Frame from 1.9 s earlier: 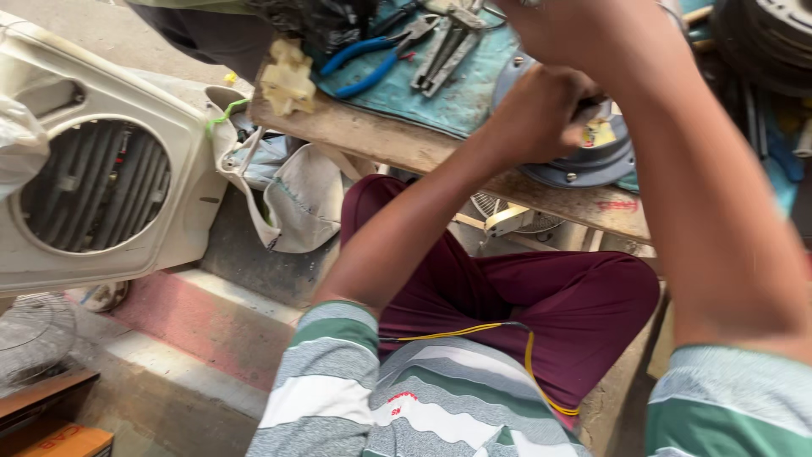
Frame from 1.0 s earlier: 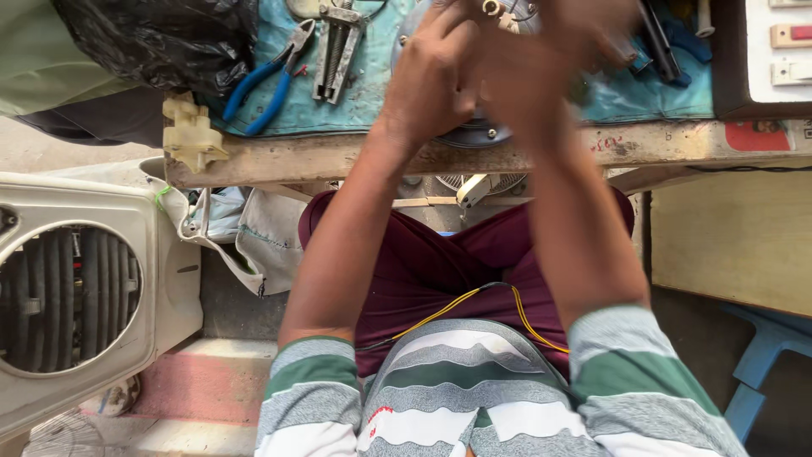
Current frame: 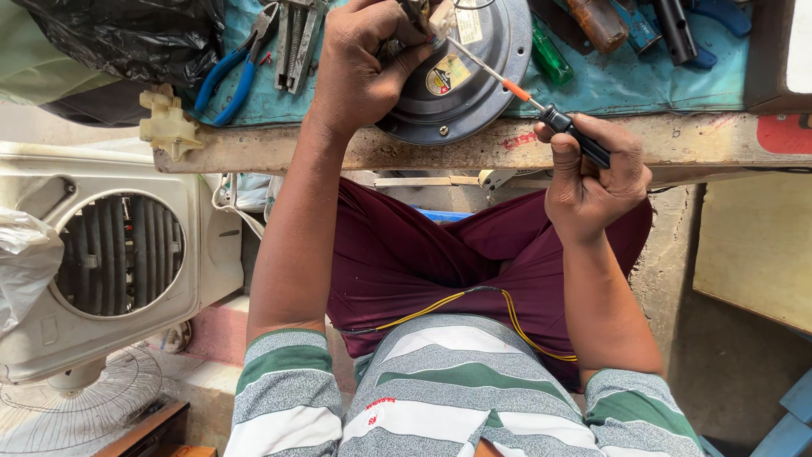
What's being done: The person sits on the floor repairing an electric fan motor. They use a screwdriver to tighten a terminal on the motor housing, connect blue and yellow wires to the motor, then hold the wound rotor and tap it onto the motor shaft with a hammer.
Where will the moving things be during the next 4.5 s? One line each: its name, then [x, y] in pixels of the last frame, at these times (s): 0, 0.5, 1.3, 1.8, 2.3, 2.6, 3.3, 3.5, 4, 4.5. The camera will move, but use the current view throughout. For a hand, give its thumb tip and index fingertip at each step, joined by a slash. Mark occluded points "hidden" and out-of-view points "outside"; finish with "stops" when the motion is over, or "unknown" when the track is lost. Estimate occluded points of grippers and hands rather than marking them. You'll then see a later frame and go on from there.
black-handled screwdriver with orange sleeve: [527, 99] [533, 91] [523, 92] [524, 95] [553, 80] [557, 77] [559, 76] [552, 85] stops
left hand: [429, 49]/[413, 47] [432, 52]/[417, 45] [441, 46]/[421, 42] [458, 45]/[438, 40] [475, 37]/[457, 34] [482, 40]/[462, 40] [484, 37]/[464, 37] stops
right hand: [558, 135]/[582, 120] [576, 120]/[582, 117] [549, 124]/[572, 122] [536, 112]/[562, 117] [576, 104]/[605, 99] [581, 104]/[611, 90] [578, 105]/[591, 86] [575, 101]/[578, 99] [587, 97]/[577, 106] [576, 109]/[583, 99]

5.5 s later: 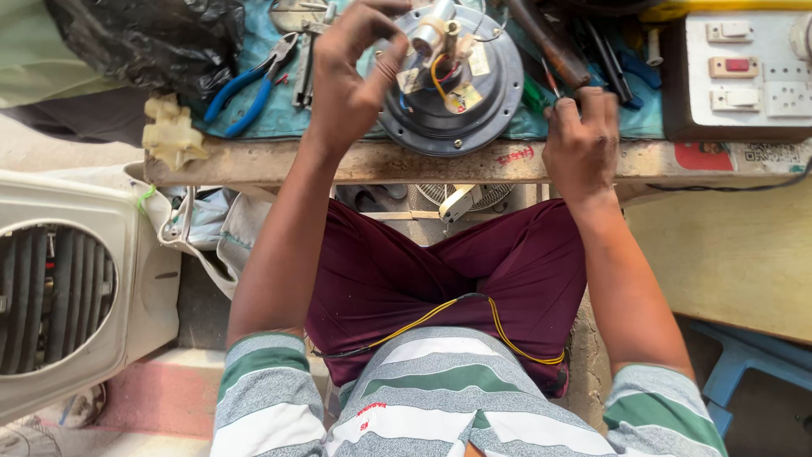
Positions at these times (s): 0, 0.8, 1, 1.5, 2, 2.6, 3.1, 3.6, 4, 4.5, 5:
black-handled screwdriver with orange sleeve: [558, 96] [595, 113] [595, 113] [595, 113] [595, 113] [595, 113] [595, 113] [595, 113] [589, 108] [584, 103] [613, 114]
short yellow motor wire: [435, 76] [452, 57] [465, 75] [469, 68] [456, 59] [458, 60] [457, 71] [459, 69] [461, 67] [449, 69] [449, 69]
left hand: [404, 47]/[397, 38] [453, 102]/[459, 81] [468, 95]/[470, 75] [460, 91]/[469, 72] [463, 82]/[461, 75] [466, 86]/[460, 80] [450, 89]/[449, 76] [455, 83]/[453, 74] [457, 81]/[452, 77] [435, 78]/[434, 71] [427, 79]/[417, 78]
right hand: [552, 109]/[559, 105] [467, 80]/[461, 64] [486, 85]/[477, 68] [485, 75]/[487, 64] [512, 42]/[513, 30] [483, 78]/[482, 73] [503, 61]/[514, 42] [509, 73]/[518, 57] [525, 74]/[532, 63] [612, 121]/[618, 101] [670, 179]/[670, 166]

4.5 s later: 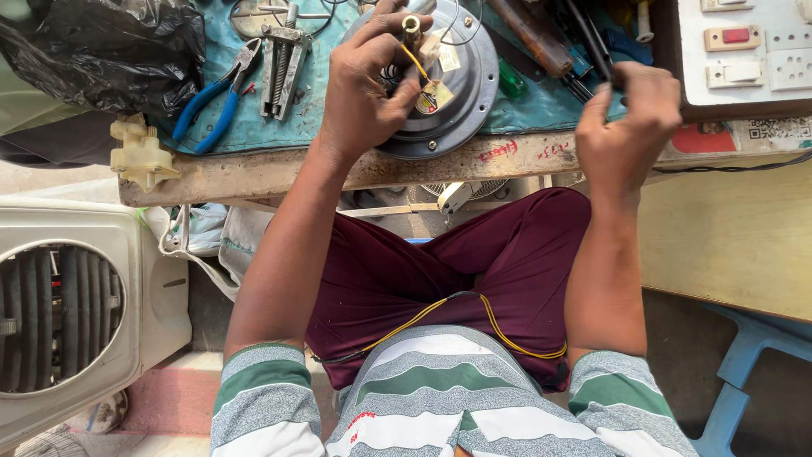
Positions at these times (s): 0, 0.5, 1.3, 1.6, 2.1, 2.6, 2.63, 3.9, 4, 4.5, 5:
black-handled screwdriver with orange sleeve: [574, 84] [601, 95] [495, 117] [494, 115] [495, 114] [491, 115] [491, 115] [503, 106] [502, 108] [502, 115] [499, 115]
left hand: [414, 69]/[412, 62] [406, 71]/[395, 70] [403, 68]/[401, 65] [404, 68]/[406, 63] [410, 72]/[406, 67] [413, 70]/[413, 64] [414, 69]/[413, 64] [425, 64]/[431, 46] [423, 63]/[431, 47] [423, 69]/[429, 54] [426, 68]/[426, 58]
right hand: [610, 99]/[614, 77] [671, 160]/[671, 146] [526, 152]/[543, 143] [526, 149]/[543, 137] [513, 140]/[530, 135] [515, 147]/[540, 132] [514, 146]/[535, 135] [519, 129]/[544, 130] [519, 125]/[539, 130] [514, 132]/[536, 122] [510, 124]/[521, 116]

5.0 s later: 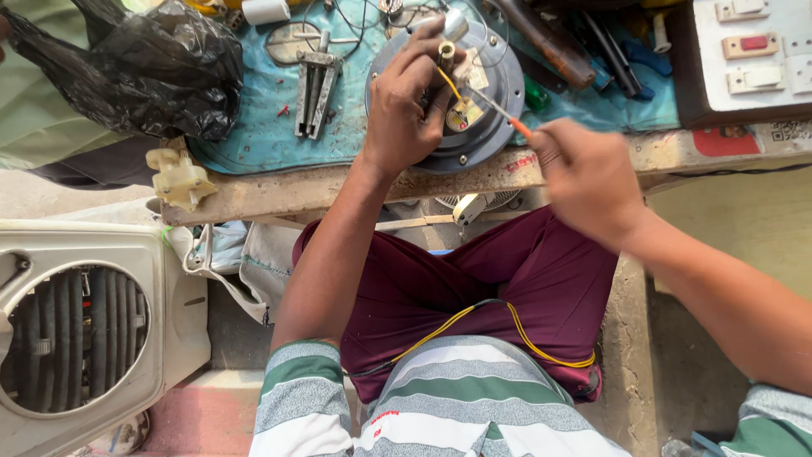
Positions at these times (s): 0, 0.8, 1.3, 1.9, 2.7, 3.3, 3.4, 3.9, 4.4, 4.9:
black-handled screwdriver with orange sleeve: [523, 129] [524, 124] [526, 120] [525, 121] [541, 96] [562, 95] stops
short yellow motor wire: [449, 84] [449, 84] [449, 84] [449, 84] [449, 84] [465, 101] [465, 102] [459, 100] [455, 103] [445, 109]
left hand: [448, 86]/[450, 77] [445, 90]/[451, 77] [445, 89]/[448, 80] [450, 84]/[449, 77] [439, 107]/[463, 83] [455, 105]/[468, 91] [454, 105]/[469, 88] [453, 101]/[465, 85] stops
right hand: [531, 137]/[541, 128] [545, 143]/[548, 125] [549, 143]/[544, 117] [535, 144]/[532, 122] [539, 112]/[542, 98] [482, 98]/[487, 92] [482, 92]/[488, 89] [491, 97]/[482, 92] [489, 99]/[479, 92] [483, 93]/[478, 90]

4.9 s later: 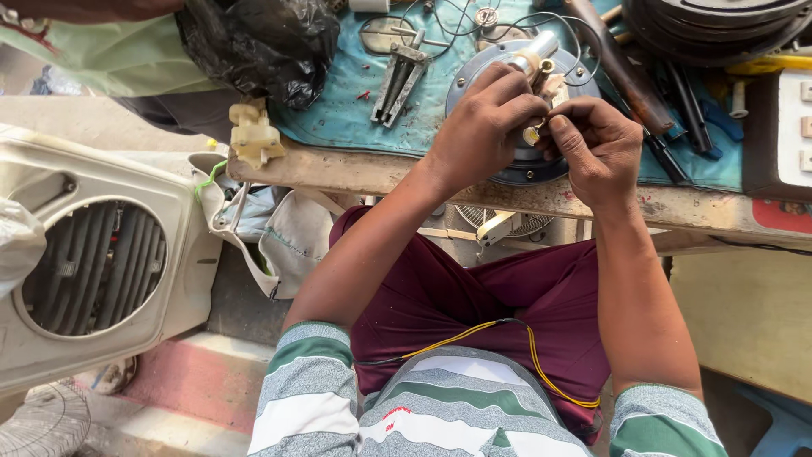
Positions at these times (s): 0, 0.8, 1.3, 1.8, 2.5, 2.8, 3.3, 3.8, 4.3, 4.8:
short yellow motor wire: [540, 123] [544, 121] [544, 125] [542, 123] [544, 111] [541, 112] [542, 113] [527, 107] stops
left hand: [525, 118]/[542, 105] [538, 126]/[541, 115] [537, 130]/[531, 124] [534, 127]/[537, 121] [528, 124]/[544, 109] [530, 113]/[538, 104] [529, 116]/[541, 106] [526, 108]/[526, 102] stops
right hand: [555, 119]/[551, 115] [560, 123]/[552, 119] [552, 130]/[549, 126] [552, 122]/[549, 122] [552, 113]/[552, 117] [562, 111]/[555, 109] [554, 113]/[552, 116] [568, 107]/[572, 100] [611, 134]/[620, 127] [612, 141]/[617, 139]

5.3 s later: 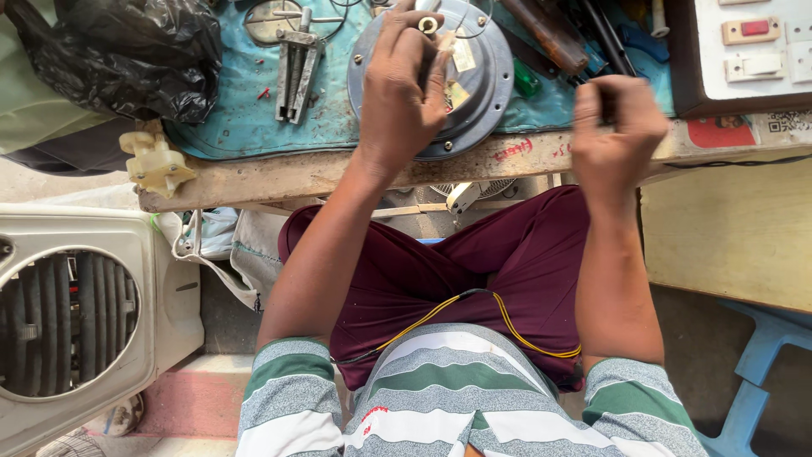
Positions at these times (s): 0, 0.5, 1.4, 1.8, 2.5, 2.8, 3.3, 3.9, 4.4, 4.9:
black-handled screwdriver with orange sleeve: [577, 81] [564, 87] [517, 110] [508, 105] [504, 105] [499, 112] [494, 115] [494, 107] [503, 104] [503, 103]
left hand: [442, 53]/[431, 54] [422, 69]/[411, 69] [416, 66]/[403, 75] [427, 67]/[416, 73] [439, 63]/[438, 59] [439, 65]/[440, 56] [441, 67]/[440, 61] [442, 64]/[438, 63] [446, 62]/[444, 57] [442, 65]/[443, 57]
right hand: [589, 86]/[594, 90] [573, 121]/[581, 100] [522, 138]/[528, 133] [527, 137]/[539, 124] [538, 131]/[548, 123] [530, 124]/[528, 131] [528, 142]/[521, 128] [537, 131]/[540, 112] [537, 131]/[542, 117] [529, 126]/[530, 113]

